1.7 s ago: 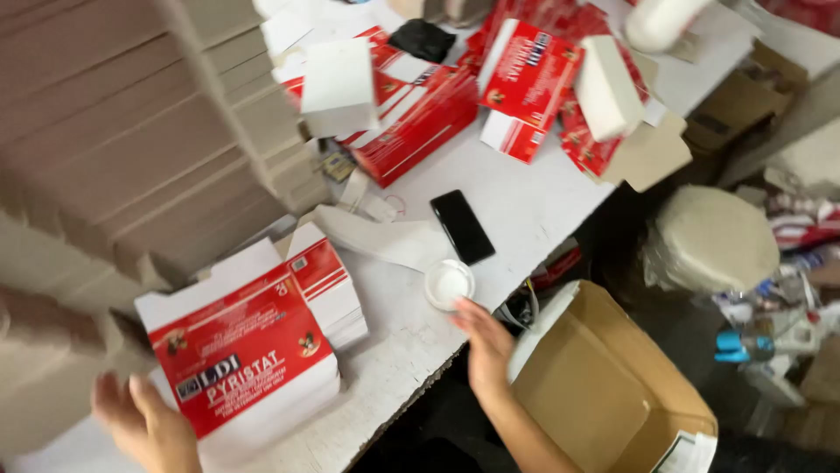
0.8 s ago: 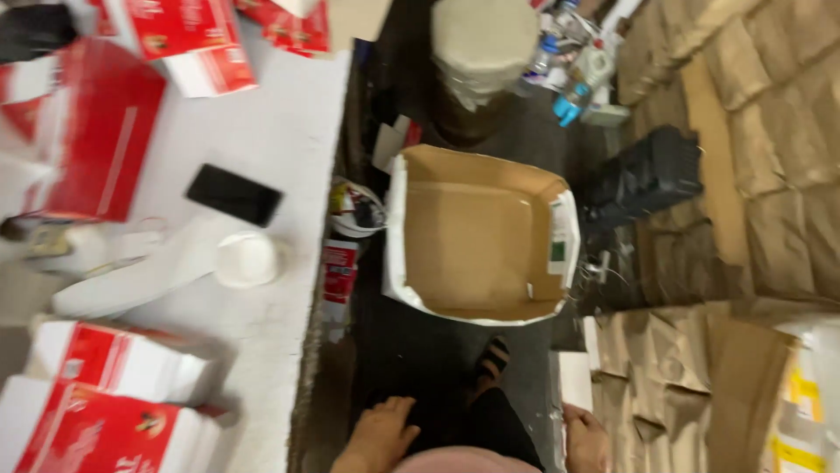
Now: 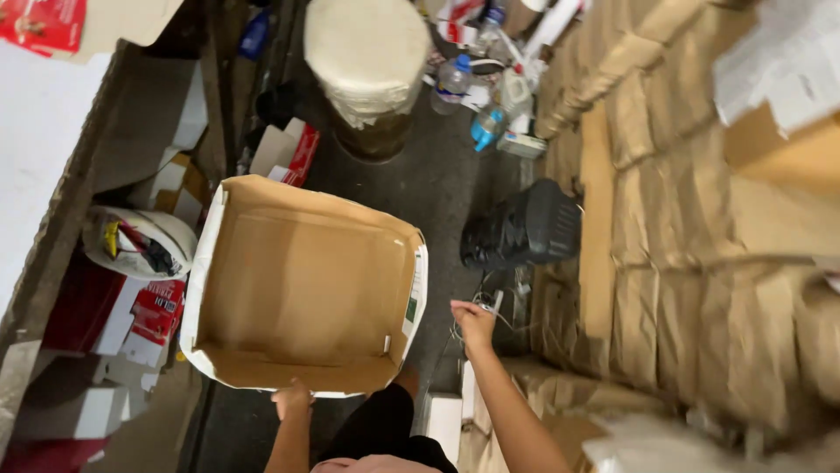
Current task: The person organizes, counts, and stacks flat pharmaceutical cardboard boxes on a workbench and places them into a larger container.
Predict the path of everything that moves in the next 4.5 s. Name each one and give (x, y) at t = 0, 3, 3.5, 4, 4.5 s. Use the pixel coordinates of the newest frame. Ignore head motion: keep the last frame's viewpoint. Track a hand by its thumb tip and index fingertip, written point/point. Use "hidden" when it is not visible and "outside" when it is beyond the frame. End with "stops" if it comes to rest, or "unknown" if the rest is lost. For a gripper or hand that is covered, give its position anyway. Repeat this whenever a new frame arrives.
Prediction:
shallow cardboard tray: (308, 286) outside stops
right hand: (455, 308)/(453, 302) (357, 9)/(345, 1) outside outside outside

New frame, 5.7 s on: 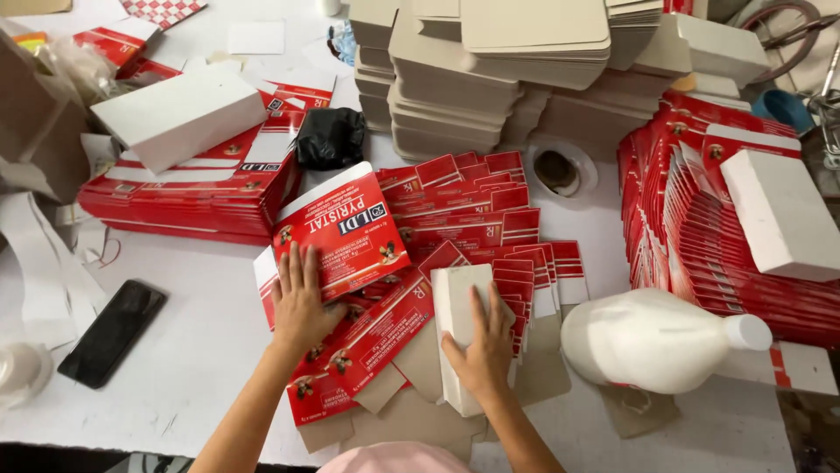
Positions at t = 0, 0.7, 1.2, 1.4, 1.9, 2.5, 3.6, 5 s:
long white block: (467, 336) (466, 335) (518, 342) (451, 335) (434, 337) (288, 339) (212, 349) (212, 349)
flat red Pyristat carton: (336, 239) (337, 277) (387, 328) (366, 313) (366, 313) (403, 332) (428, 358) hidden
bundle of flat red cartons: (407, 368) (407, 368) (407, 368) (407, 368) (407, 368) (407, 368) (418, 335) (421, 369)
left hand: (342, 302)/(309, 244) (285, 300)/(298, 263) (379, 286)/(375, 286) (365, 235)/(350, 248) (480, 357)/(415, 279) (312, 327)/(241, 259) (446, 271)/(416, 225) (450, 380)/(434, 345)
right hand: (445, 333)/(475, 285) (454, 333)/(495, 287) (503, 351)/(557, 304) (431, 344)/(475, 292) (489, 323)/(463, 322) (447, 345)/(456, 324) (462, 370)/(523, 339) (553, 377)/(567, 369)

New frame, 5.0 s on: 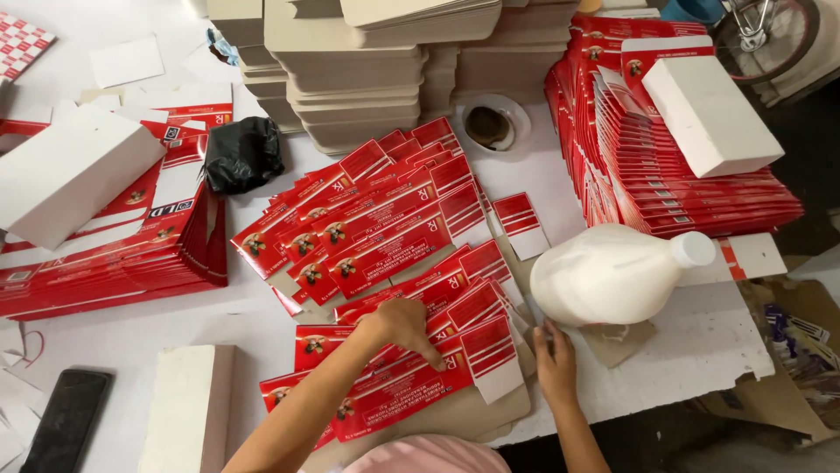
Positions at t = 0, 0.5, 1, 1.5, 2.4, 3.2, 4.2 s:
bundle of flat red cartons: (400, 374) (402, 381) (360, 309) (332, 421) (311, 382) (334, 464) (307, 459)
left hand: (435, 372)/(413, 339) (427, 399)/(425, 336) (354, 351)/(328, 292) (336, 376)/(321, 341) (343, 422)/(292, 341) (301, 415)/(320, 363) (354, 425)/(296, 373)
right hand: (534, 332)/(546, 319) (552, 347)/(539, 359) (536, 321)/(533, 240) (482, 282)/(467, 258) (453, 365)/(461, 321) (512, 339)/(470, 337) (464, 331)/(444, 344)

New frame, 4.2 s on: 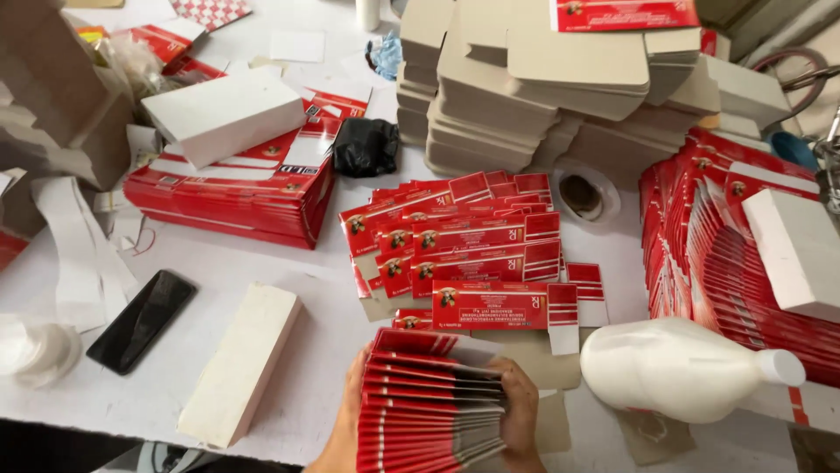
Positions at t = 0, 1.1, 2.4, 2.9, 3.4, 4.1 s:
bundle of flat red cartons: (427, 401) (394, 400) (426, 439) outside (421, 439) (443, 358)
left hand: (396, 423)/(359, 356) (387, 427)/(422, 352) unknown
right hand: (515, 379)/(490, 385) (465, 440)/(482, 351) (578, 466)/(547, 417) outside/(542, 455) outside/(554, 423) (523, 362)/(539, 327)

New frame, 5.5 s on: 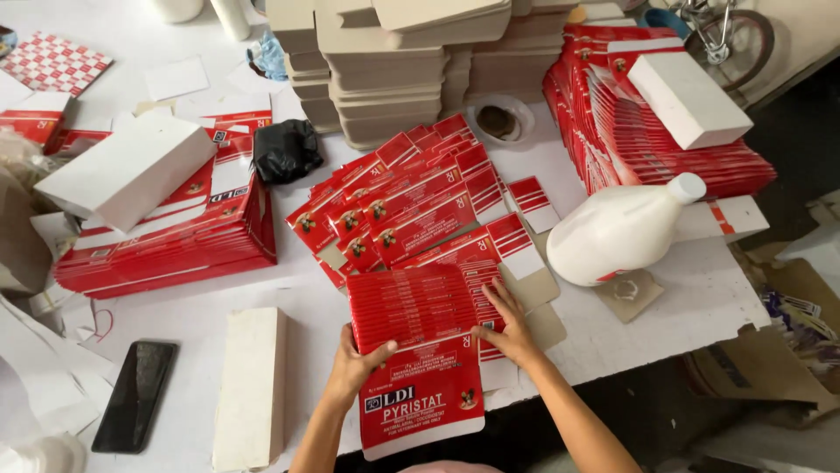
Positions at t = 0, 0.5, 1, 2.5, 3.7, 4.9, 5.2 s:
wide white block: (688, 99) (688, 99) (688, 99) outside (688, 75) stops
bundle of flat red cartons: (420, 348) (401, 327) (402, 147) (638, 116) (648, 105) stops
bundle of flat red cartons: (459, 250) (459, 250) (459, 250) (459, 250) (459, 250) (444, 240) (453, 263)
left hand: (393, 340)/(372, 324) (333, 338)/(317, 311) (331, 190)/(276, 163) (600, 81)/(584, 89) (324, 343)/(314, 339) (436, 184)/(406, 145) (458, 253)/(438, 227)
right hand: (471, 332)/(484, 286) (574, 235)/(687, 172) (793, 157)/(827, 132) (824, 112)/(835, 89) (804, 252)/(796, 251) (477, 262)/(494, 229) (505, 291)/(512, 267)

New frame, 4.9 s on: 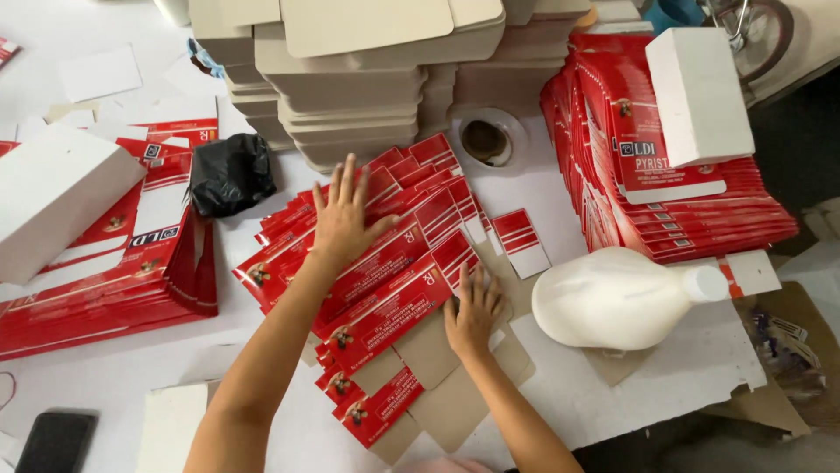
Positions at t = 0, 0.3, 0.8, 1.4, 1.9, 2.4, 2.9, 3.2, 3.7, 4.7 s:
bundle of flat red cartons: (400, 322) (408, 355) (412, 385) (425, 393) (395, 297) (408, 339) (402, 347) (421, 343) (368, 321) (387, 327)
left hand: (399, 223)/(364, 174) (423, 313)/(402, 274) (451, 379)/(412, 323) (436, 405)/(424, 352) (410, 303)/(383, 217) (426, 338)/(388, 287) (428, 339)/(395, 294) (423, 359)/(403, 315) (360, 314)/(321, 253) (362, 392)/(347, 329)
right hand: (449, 303)/(468, 268) (479, 336)/(487, 310) (481, 387)/(491, 356) (529, 349)/(524, 334) (459, 334)/(487, 309) (470, 348)/(494, 323) (473, 350)/(493, 325) (494, 362)/(516, 332) (451, 355)/(464, 330) (487, 344)/(463, 338)

